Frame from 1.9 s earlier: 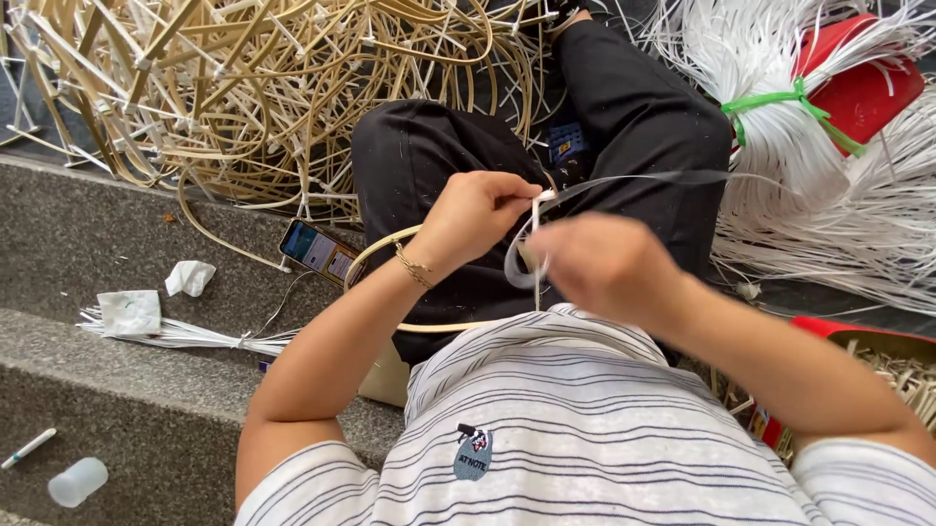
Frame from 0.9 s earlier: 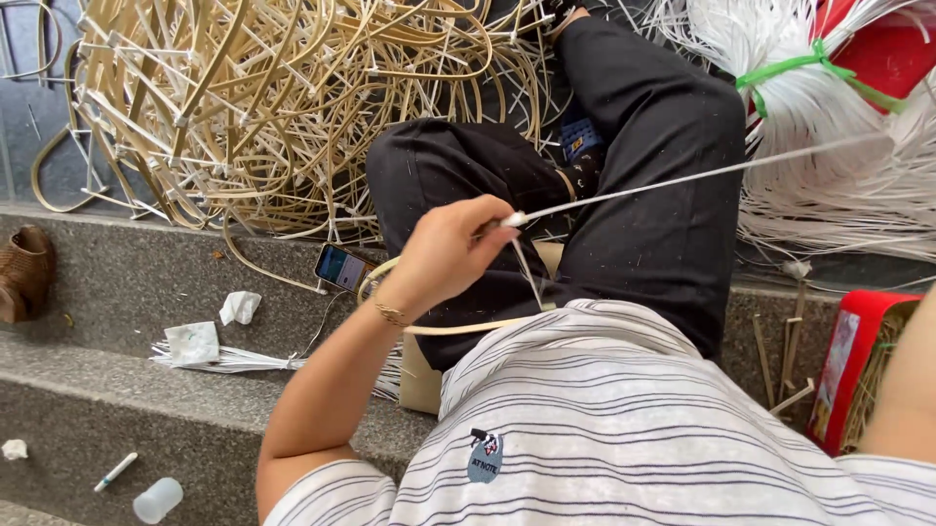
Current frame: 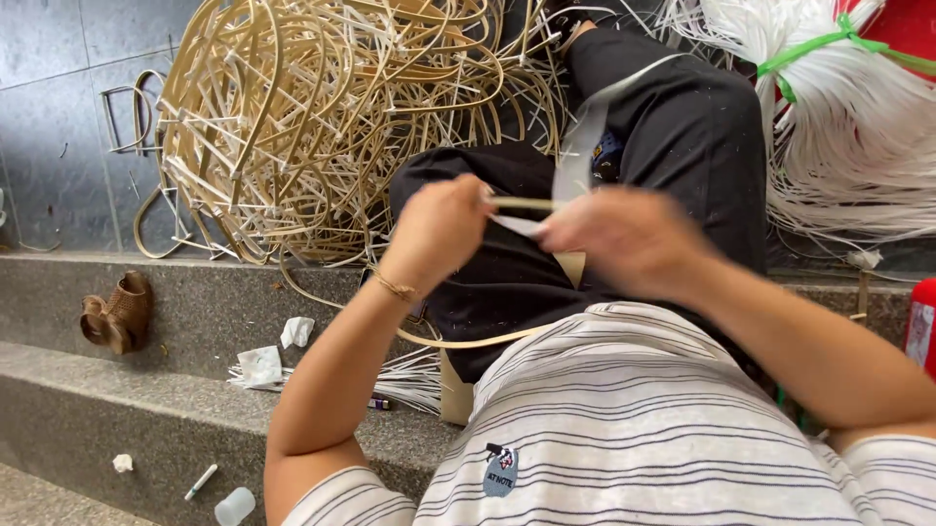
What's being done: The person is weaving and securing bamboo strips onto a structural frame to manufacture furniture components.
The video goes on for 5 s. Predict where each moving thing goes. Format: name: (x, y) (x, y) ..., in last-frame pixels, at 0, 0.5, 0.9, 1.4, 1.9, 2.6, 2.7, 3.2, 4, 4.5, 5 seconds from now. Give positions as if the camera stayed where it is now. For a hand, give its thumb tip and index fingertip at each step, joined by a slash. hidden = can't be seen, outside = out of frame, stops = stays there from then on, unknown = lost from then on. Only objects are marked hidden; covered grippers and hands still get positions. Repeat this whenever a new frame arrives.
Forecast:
curved bamboo frame with crossbar: (465, 343) (454, 341) (467, 334) (468, 334) (464, 338) (465, 341) (462, 344) (460, 341) (491, 330) (466, 339) (461, 341)
white plastic binding strip: (570, 168) (619, 227) (613, 217) (503, 241) (510, 234) (516, 230) (513, 230) (515, 262) (515, 276) (527, 234) (536, 220)
left hand: (484, 198)/(467, 203) (459, 237)/(444, 233) (484, 274)/(467, 268) (488, 276)/(483, 266) (497, 275)/(489, 266) (492, 260)/(495, 257) (491, 253)/(487, 252) (482, 244)/(479, 247) (504, 293)/(482, 288) (508, 277)/(491, 270) (502, 262)/(486, 256)
right hand: (625, 228)/(598, 227) (646, 195)/(632, 187) (496, 234)/(520, 247) (508, 236)/(506, 253) (518, 232)/(515, 248) (538, 224)/(523, 216) (537, 238)/(540, 237) (541, 271)/(534, 280) (520, 261)/(538, 275) (542, 228)/(537, 239) (556, 216)/(557, 224)

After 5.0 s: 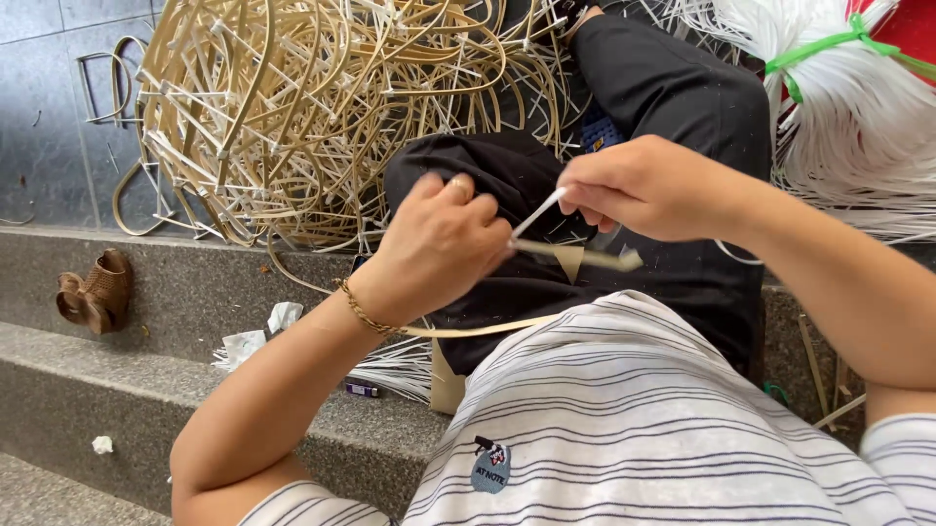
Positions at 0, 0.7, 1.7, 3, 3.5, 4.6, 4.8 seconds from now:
curved bamboo frame with crossbar: (461, 333) (464, 330) (481, 325) (480, 327) (473, 328) (458, 335) (460, 332)
white plastic binding strip: (541, 209) (533, 275) (544, 223) (551, 232) (558, 212) (550, 279) (560, 214)
left hand: (505, 252)/(489, 246) (520, 249)/(513, 248) (523, 275)/(508, 275) (528, 268)/(511, 273) (529, 263)/(505, 267) (537, 259)/(520, 262) (533, 263)/(509, 264)
right hand: (563, 205)/(563, 213) (546, 310)/(528, 316) (552, 230)/(549, 244) (555, 248)/(556, 253) (577, 211)/(576, 218) (569, 321)/(545, 322) (585, 216)/(579, 222)

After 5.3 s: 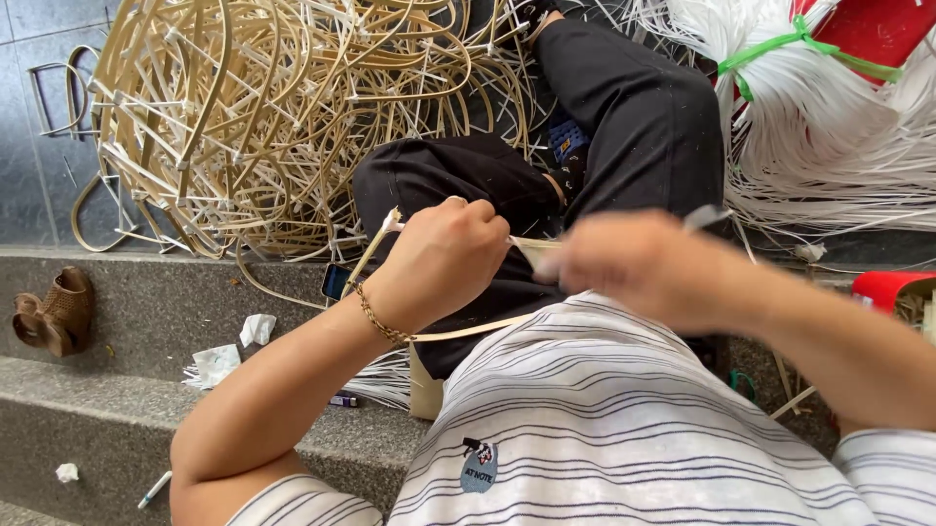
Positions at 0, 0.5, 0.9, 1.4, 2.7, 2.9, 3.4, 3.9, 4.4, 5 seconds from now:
curved bamboo frame with crossbar: (446, 336) (440, 339) (404, 252) (396, 245) (451, 334) (444, 336) (443, 336) (448, 333) stops
white plastic binding strip: (534, 248) (526, 280) (534, 300) (541, 257) (541, 242) (533, 284) (537, 278) (545, 247) (552, 255) (547, 276)
left hand: (507, 248)/(491, 251) (512, 250)/(500, 250) (528, 311)/(508, 301) (528, 282)/(517, 278) (525, 283)/(513, 271) (524, 266)/(517, 262) (528, 273)/(529, 267) (533, 280)/(528, 270) (522, 258)/(513, 260) (540, 274)/(536, 267)
right hand: (559, 275)/(551, 268) (548, 311)/(536, 311) (545, 283)/(543, 306) (546, 269)/(540, 285) (560, 245)/(555, 245) (551, 315)/(536, 311) (555, 296)/(542, 307) (561, 252)/(557, 260) (571, 275)/(568, 274) (558, 283)/(549, 291)

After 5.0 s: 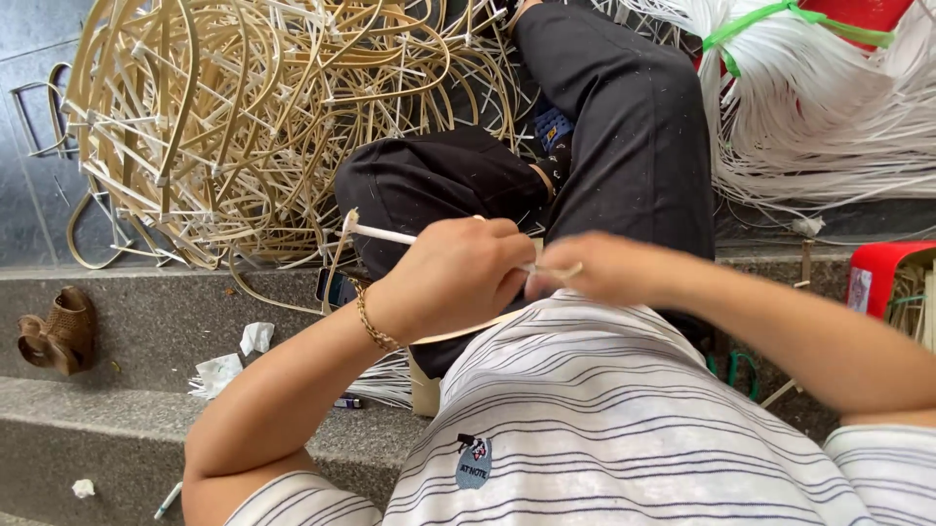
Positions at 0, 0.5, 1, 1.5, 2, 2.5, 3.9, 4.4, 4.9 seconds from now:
curved bamboo frame with crossbar: (436, 338) (441, 336) (438, 335) (434, 341) (433, 337) (367, 343) (380, 319) (412, 346) (362, 293)
white plastic binding strip: (532, 270) (539, 233) (538, 254) (532, 277) (542, 222) (284, 112) (393, 224) (443, 171) (436, 179)
left hand: (522, 271)/(517, 264) (523, 278)/(511, 268) (516, 259)/(500, 257) (520, 261)/(517, 256) (523, 256)/(521, 250) (322, 142)/(327, 137) (450, 250)/(451, 234) (492, 236)/(498, 235) (491, 241)/(489, 227)
right hand: (544, 277)/(536, 285) (555, 232)/(557, 243) (559, 268)/(552, 267) (549, 299)/(539, 310) (549, 226)/(551, 224) (545, 257)/(540, 246) (483, 251)/(465, 227) (490, 199)/(478, 207) (484, 287)/(491, 279)

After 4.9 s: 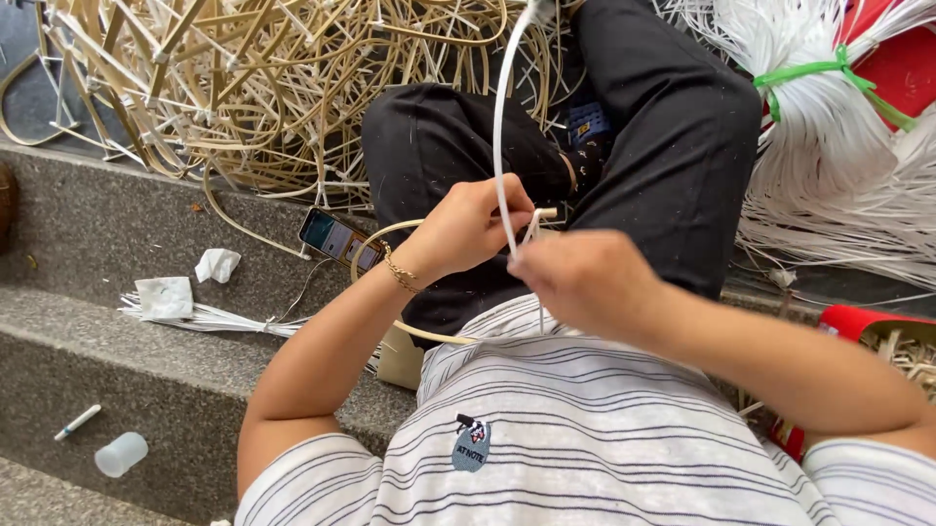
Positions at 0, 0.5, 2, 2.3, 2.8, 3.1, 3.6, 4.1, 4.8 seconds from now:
curved bamboo frame with crossbar: (373, 241) (379, 228) (390, 224) (406, 244) (403, 244) (394, 240) (389, 241) (394, 244) (387, 248)
white plastic binding strip: (500, 139) (545, 287) (586, 320) (578, 206) (524, 195) (568, 244) (574, 229) (575, 257) (516, 272)
left hand: (526, 221)/(528, 207) (545, 227)/(547, 217) (562, 238)/(560, 226) (573, 266)/(569, 259) (563, 258)/(559, 252) (548, 249)/(556, 238) (561, 248)/(548, 239) (547, 245)/(551, 233) (523, 232)/(543, 219)
right hand: (517, 266)/(527, 259) (580, 193)/(568, 218) (594, 286)/(574, 269) (586, 219)/(574, 246) (584, 213)/(569, 203) (588, 255)/(582, 233) (583, 232)/(571, 197) (553, 220)/(578, 215) (520, 299)/(528, 304)

